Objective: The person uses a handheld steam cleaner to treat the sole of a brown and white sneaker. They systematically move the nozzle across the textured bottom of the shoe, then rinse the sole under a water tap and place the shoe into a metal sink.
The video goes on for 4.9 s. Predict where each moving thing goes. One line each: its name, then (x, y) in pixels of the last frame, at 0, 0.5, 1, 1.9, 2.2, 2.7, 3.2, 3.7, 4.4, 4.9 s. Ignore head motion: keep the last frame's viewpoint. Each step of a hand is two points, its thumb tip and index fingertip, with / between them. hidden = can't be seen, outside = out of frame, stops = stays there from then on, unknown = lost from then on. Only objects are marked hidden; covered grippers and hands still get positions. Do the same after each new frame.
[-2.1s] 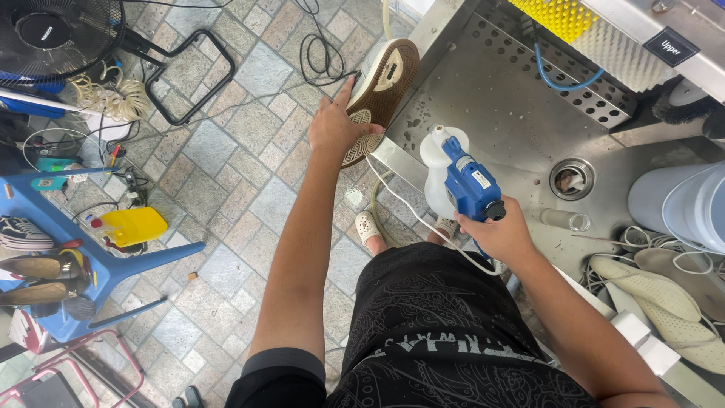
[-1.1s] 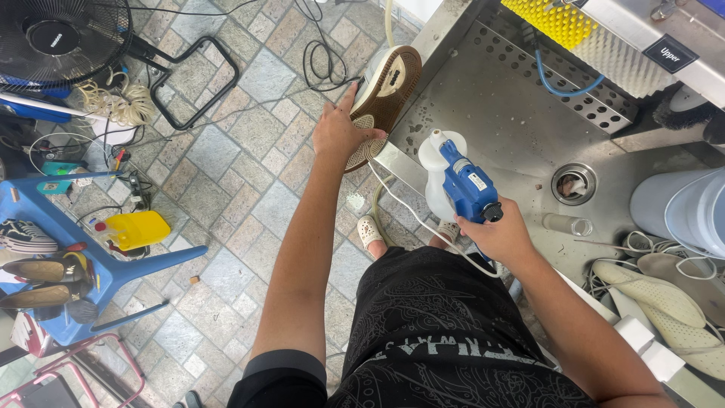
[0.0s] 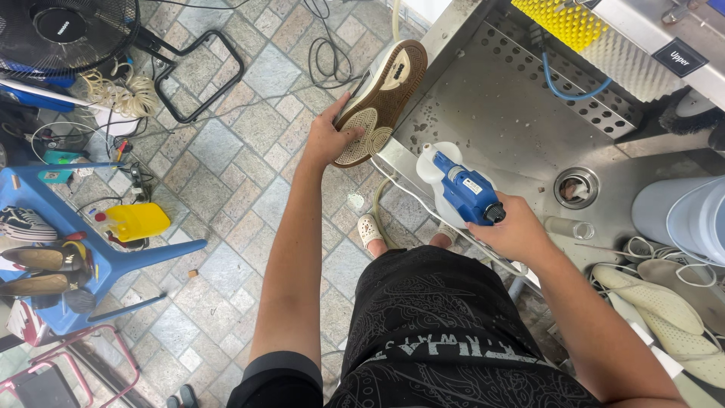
blue spray gun with white tank: (460, 188) (453, 193) (450, 195) (445, 197) (444, 197) (443, 196) (441, 194) (441, 193) (441, 193) (451, 190)
left hand: (363, 133)/(348, 93) (359, 132)/(345, 94) (352, 136)/(341, 95) (358, 148)/(342, 105) (359, 147)/(343, 104) (359, 148)/(343, 105) (359, 148)/(343, 106) (360, 150)/(344, 109) (362, 152)/(345, 111) (365, 118)/(346, 110)
right hand: (469, 227)/(473, 205) (462, 231)/(472, 203) (462, 232)/(465, 210) (456, 235)/(457, 204) (455, 234)/(455, 203) (454, 233)/(455, 201) (451, 231)/(453, 199) (451, 230)/(454, 202) (450, 229)/(453, 202) (455, 228)/(454, 209)

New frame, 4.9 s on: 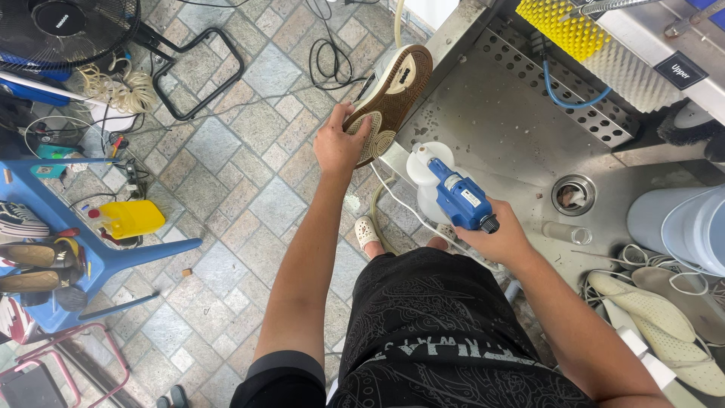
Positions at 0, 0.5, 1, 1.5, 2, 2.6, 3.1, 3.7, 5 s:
blue spray gun with white tank: (453, 193) (455, 194) (456, 194) (468, 190) (474, 183) (473, 179) (472, 177) (466, 181) (481, 166)
left hand: (369, 118)/(352, 110) (356, 107)/(355, 105) (360, 110)/(357, 112) (370, 119)/(358, 97) (373, 126)/(357, 104) stops
right hand: (456, 230)/(456, 211) (453, 229)/(455, 216) (454, 231)/(454, 217) (457, 221)/(462, 211) (466, 218)/(467, 212) (467, 217)/(466, 210) (466, 215)/(465, 209) (462, 218)/(464, 213) (470, 202)/(472, 196)

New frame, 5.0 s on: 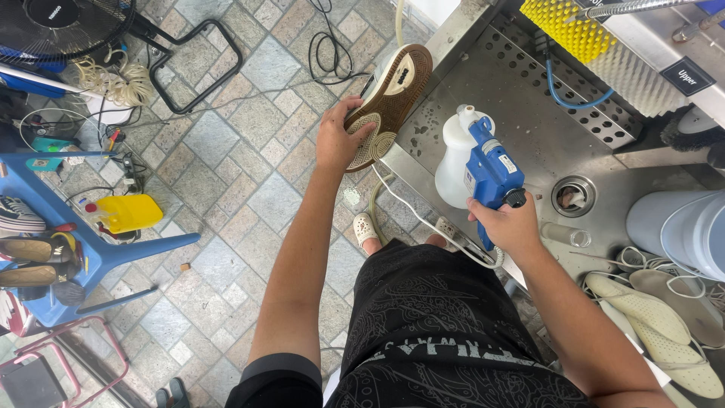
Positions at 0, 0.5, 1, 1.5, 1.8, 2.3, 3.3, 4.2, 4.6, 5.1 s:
blue spray gun with white tank: (481, 165) (481, 164) (480, 163) (479, 164) (481, 162) (480, 160) (485, 191) (483, 185) stops
left hand: (375, 128)/(359, 105) (375, 126)/(360, 104) (376, 128)/(362, 106) (376, 128)/(362, 105) (377, 128)/(361, 106) (376, 129)/(361, 106) (355, 143)/(364, 78) stops
right hand: (470, 202)/(472, 196) (469, 200)/(470, 196) (467, 200)/(469, 198) (467, 200)/(468, 196) (468, 199)/(470, 196) (469, 197)/(470, 193) (472, 226)/(474, 223) (472, 219)/(475, 214) stops

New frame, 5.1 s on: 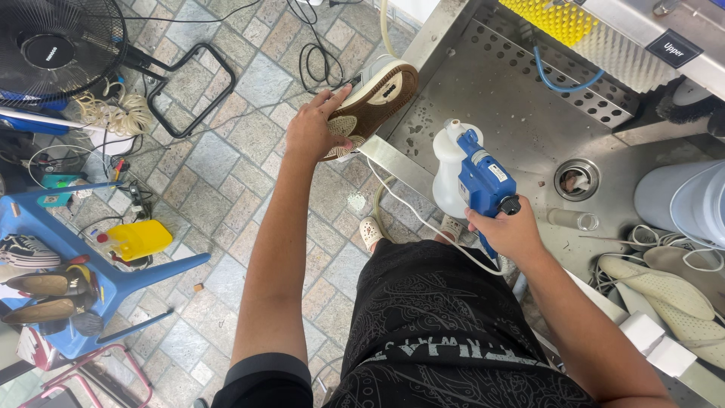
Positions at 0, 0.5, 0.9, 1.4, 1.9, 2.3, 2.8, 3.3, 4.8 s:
blue spray gun with white tank: (476, 175) (476, 174) (474, 173) (472, 174) (472, 176) (470, 175) (465, 182) (457, 188) (445, 202)
left hand: (349, 152)/(350, 89) (349, 152)/(350, 88) (349, 154)/(351, 89) (350, 153)/(351, 89) (350, 153)/(350, 89) (350, 153)/(350, 89) (350, 153)/(349, 87) (350, 152)/(349, 86) (355, 111)/(350, 84)
right hand: (468, 212)/(471, 209) (468, 210)/(470, 206) (468, 210)/(470, 205) (468, 210)/(470, 205) (466, 212)/(470, 208) (467, 213)/(472, 205) (466, 221)/(470, 209) (464, 228)/(470, 209) (459, 241)/(462, 218)

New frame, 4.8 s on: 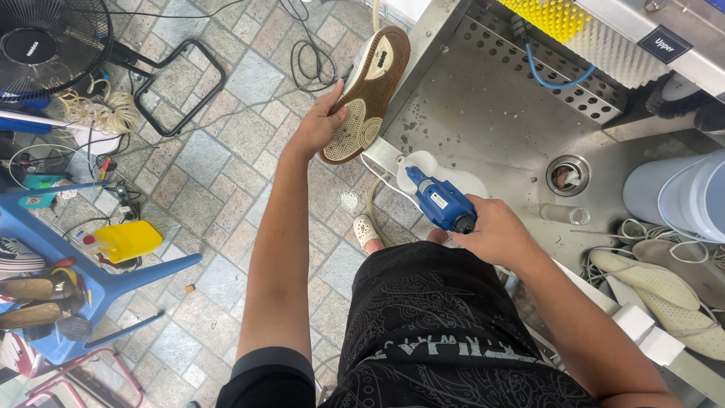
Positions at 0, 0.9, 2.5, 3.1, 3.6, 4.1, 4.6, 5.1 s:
white sneaker with brown sole: (365, 96) (295, 114) (423, 73) (457, 71) (475, 74) (480, 107) (501, 74) (509, 67)
blue spray gun with white tank: (439, 197) (405, 27) hidden hidden hidden hidden hidden hidden
left hand: (348, 107)/(343, 80) (297, 136)/(284, 119) (440, 99)/(420, 71) (469, 102)/(450, 71) (479, 99)/(466, 74) (449, 60)/(434, 58) (476, 26)/(472, 35) (481, 16)/(482, 38)
right hand: (454, 236)/(456, 214) (404, 84)/(405, 55) outside unknown

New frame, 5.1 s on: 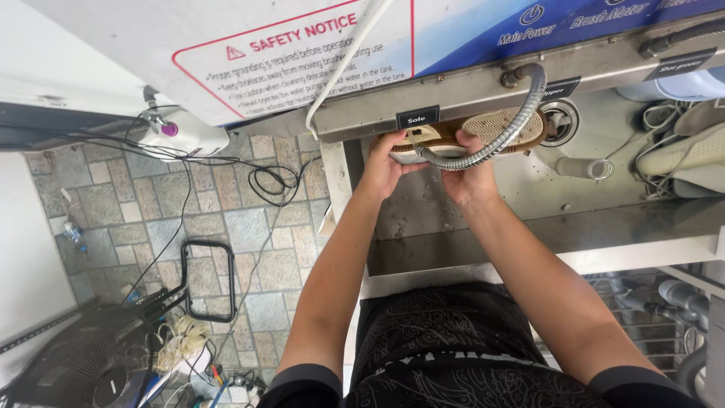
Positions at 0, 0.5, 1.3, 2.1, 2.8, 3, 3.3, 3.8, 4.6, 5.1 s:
white sneaker with brown sole: (459, 136) (457, 144) (459, 159) (468, 172) (371, 147) (370, 143) (370, 140) (366, 152) (414, 176) (432, 188)
left hand: (399, 130)/(411, 125) (404, 140)/(413, 126) (397, 161)/(417, 154) (435, 202)/(418, 170) (325, 136)/(325, 128) (320, 129)/(323, 123) (322, 125)/(325, 117) (319, 138)/(320, 128) (358, 180)/(352, 159) (381, 210)/(373, 193)
right hand: (460, 130)/(450, 123) (463, 141)/(453, 130) (505, 170)/(485, 148) (484, 156)/(497, 117) (429, 127)/(415, 124) (426, 115)/(413, 113) (430, 109)/(415, 109) (427, 133)/(410, 122) (488, 163)/(472, 125) (506, 125)/(470, 128)

